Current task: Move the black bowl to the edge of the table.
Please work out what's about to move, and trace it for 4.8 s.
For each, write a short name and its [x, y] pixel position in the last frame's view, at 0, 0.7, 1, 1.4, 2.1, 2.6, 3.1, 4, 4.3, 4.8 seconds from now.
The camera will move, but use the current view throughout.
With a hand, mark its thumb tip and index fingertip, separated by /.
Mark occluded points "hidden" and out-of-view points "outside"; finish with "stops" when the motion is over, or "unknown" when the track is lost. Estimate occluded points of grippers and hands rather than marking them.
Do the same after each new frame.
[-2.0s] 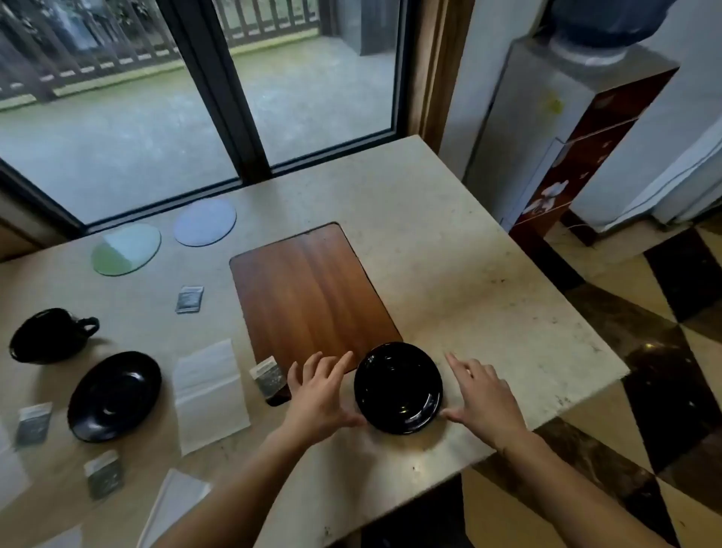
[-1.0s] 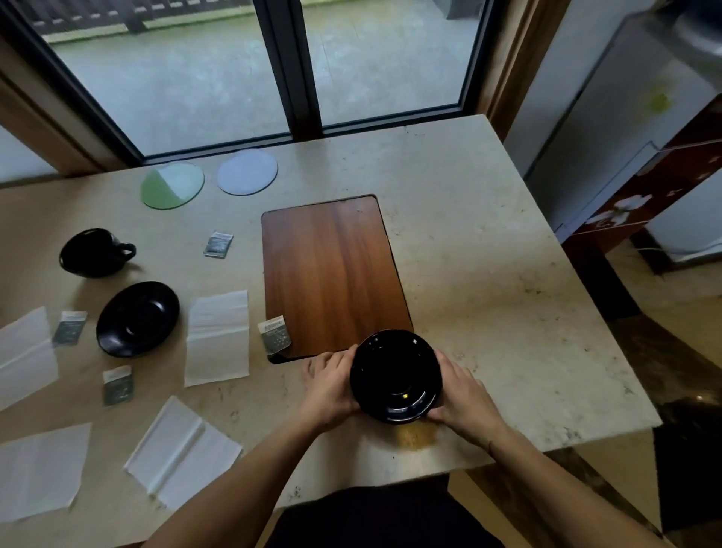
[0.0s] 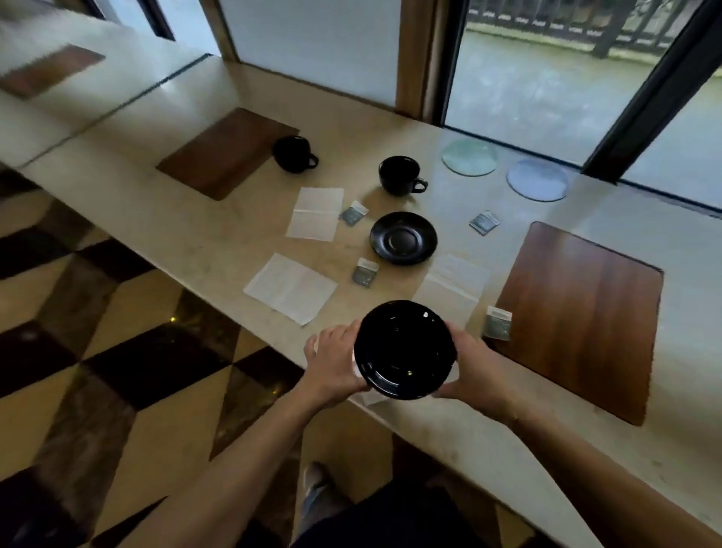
glossy black shallow bowl: [404, 349] [219, 310] [206, 264] [230, 205] [280, 172] [284, 145] [317, 110] [353, 109] stops
left hand: [380, 380]/[363, 316] [195, 342]/[185, 288] [189, 291]/[171, 245] [214, 224]/[198, 183] [262, 184]/[269, 147] [262, 159]/[280, 123] [297, 123]/[312, 89] [335, 120]/[347, 93] [336, 118]/[346, 93] [321, 113]/[326, 86]
right hand: [425, 394]/[429, 319] [239, 345]/[238, 278] [228, 293]/[227, 234] [249, 231]/[255, 181] [282, 199]/[309, 159] [282, 169]/[312, 134] [319, 130]/[342, 98] [354, 127]/[375, 102] [355, 127]/[377, 103] [349, 123]/[373, 104]

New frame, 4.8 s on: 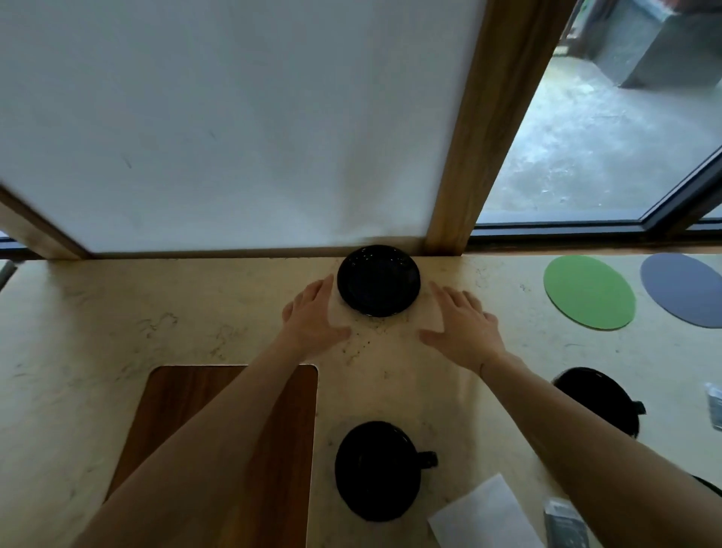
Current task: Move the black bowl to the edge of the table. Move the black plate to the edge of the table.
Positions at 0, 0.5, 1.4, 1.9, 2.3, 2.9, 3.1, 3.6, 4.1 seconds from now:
matte black saucer plate: [711, 485] [711, 485] [711, 485] [711, 485] [711, 485] [711, 485] [711, 485] outside outside
left hand: [351, 325]/[326, 271] [378, 440]/[328, 352] outside outside outside outside/[641, 510] outside/[629, 498] outside/[635, 483] outside/[680, 527]
right hand: [416, 327]/[436, 277] [438, 451]/[460, 378] outside outside outside outside outside outside outside

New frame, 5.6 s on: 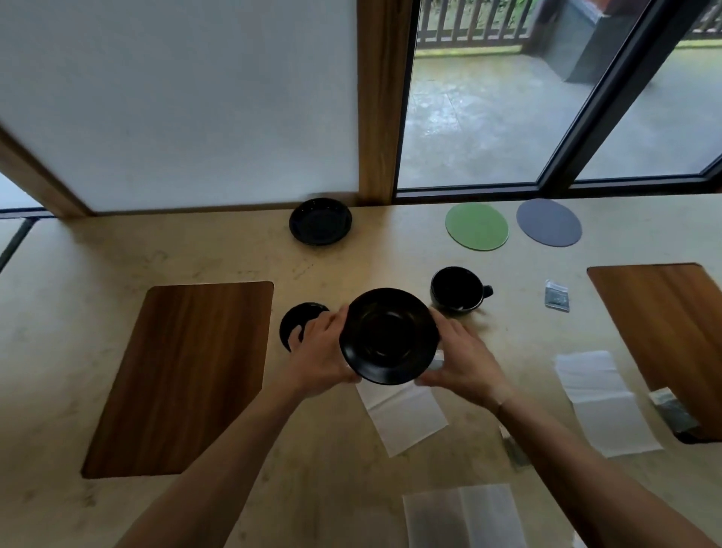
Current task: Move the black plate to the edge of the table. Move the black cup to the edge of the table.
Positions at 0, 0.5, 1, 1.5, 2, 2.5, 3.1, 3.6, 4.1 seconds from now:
matte black saucer plate: [389, 336] [389, 267] [394, 222] [394, 219] stops
left hand: [364, 375]/[346, 299] [368, 297]/[356, 238] [380, 247]/[368, 204] [379, 241]/[366, 200] [381, 240]/[368, 197] [378, 241]/[368, 196] [335, 288]/[315, 240] [296, 369]/[276, 300] [294, 377]/[266, 311]
right hand: [415, 377]/[425, 303] [410, 300]/[420, 245] [410, 252]/[415, 211] [411, 247]/[413, 210] [413, 242]/[413, 207] [414, 244]/[424, 206] [397, 266]/[399, 241] [357, 335]/[357, 304] [339, 350]/[343, 316]

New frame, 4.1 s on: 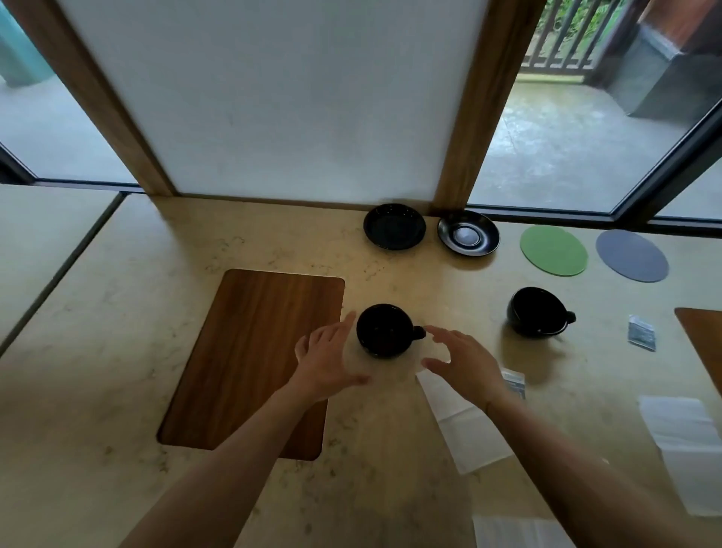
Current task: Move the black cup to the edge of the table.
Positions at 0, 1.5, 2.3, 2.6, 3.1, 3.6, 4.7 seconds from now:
small black cup: [385, 330] [386, 270] [395, 212] stops
left hand: [374, 377]/[350, 307] [386, 296]/[369, 249] [395, 232]/[385, 198] [395, 234]/[385, 201] [392, 235]/[384, 201] [395, 237]/[383, 200] [423, 283]/[380, 226]
right hand: [421, 356]/[425, 322] [416, 283]/[410, 265] [419, 217]/[419, 211] [419, 217]/[419, 212] [420, 218]/[419, 213] [419, 221]/[419, 210] [448, 281]/[466, 251]

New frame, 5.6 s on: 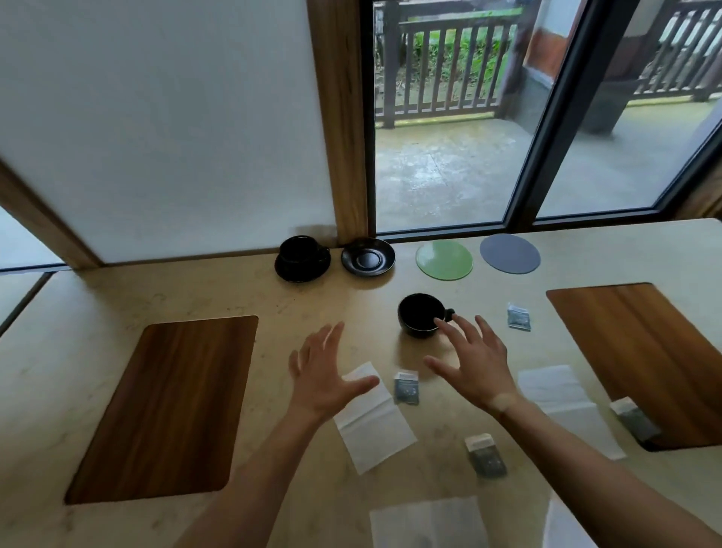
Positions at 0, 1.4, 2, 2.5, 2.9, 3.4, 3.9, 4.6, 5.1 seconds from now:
black cup with pale rim: [422, 314] [422, 314] [410, 306] [378, 259] [366, 242] stops
left hand: [381, 376]/[341, 319] [424, 337]/[394, 299] [416, 322]/[397, 296] [382, 274]/[367, 251] [366, 261]/[352, 235] [366, 263]/[352, 235] [369, 263]/[356, 238] [368, 264]/[353, 234] [365, 281]/[338, 247]
right hand: [430, 353]/[442, 316] [449, 320]/[444, 306] [434, 308]/[432, 303] [400, 258]/[398, 253] [387, 241]/[385, 237] [386, 243]/[384, 240] [389, 244]/[388, 242] [389, 246]/[387, 241] [401, 262]/[402, 240]

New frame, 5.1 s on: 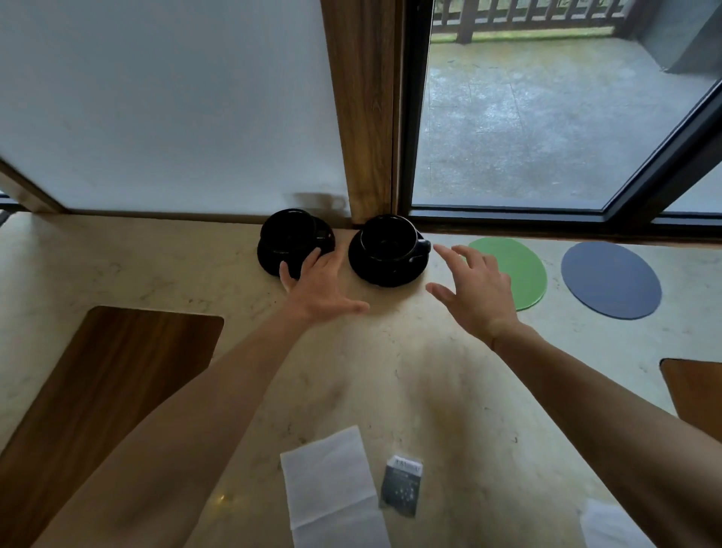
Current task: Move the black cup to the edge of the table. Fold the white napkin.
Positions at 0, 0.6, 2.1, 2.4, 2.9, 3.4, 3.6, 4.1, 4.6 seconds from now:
left hand: [369, 303]/[339, 242] [363, 487]/[339, 403] outside outside outside outside outside outside outside
right hand: [431, 282]/[440, 245] [442, 469]/[448, 417] outside outside outside outside outside outside outside

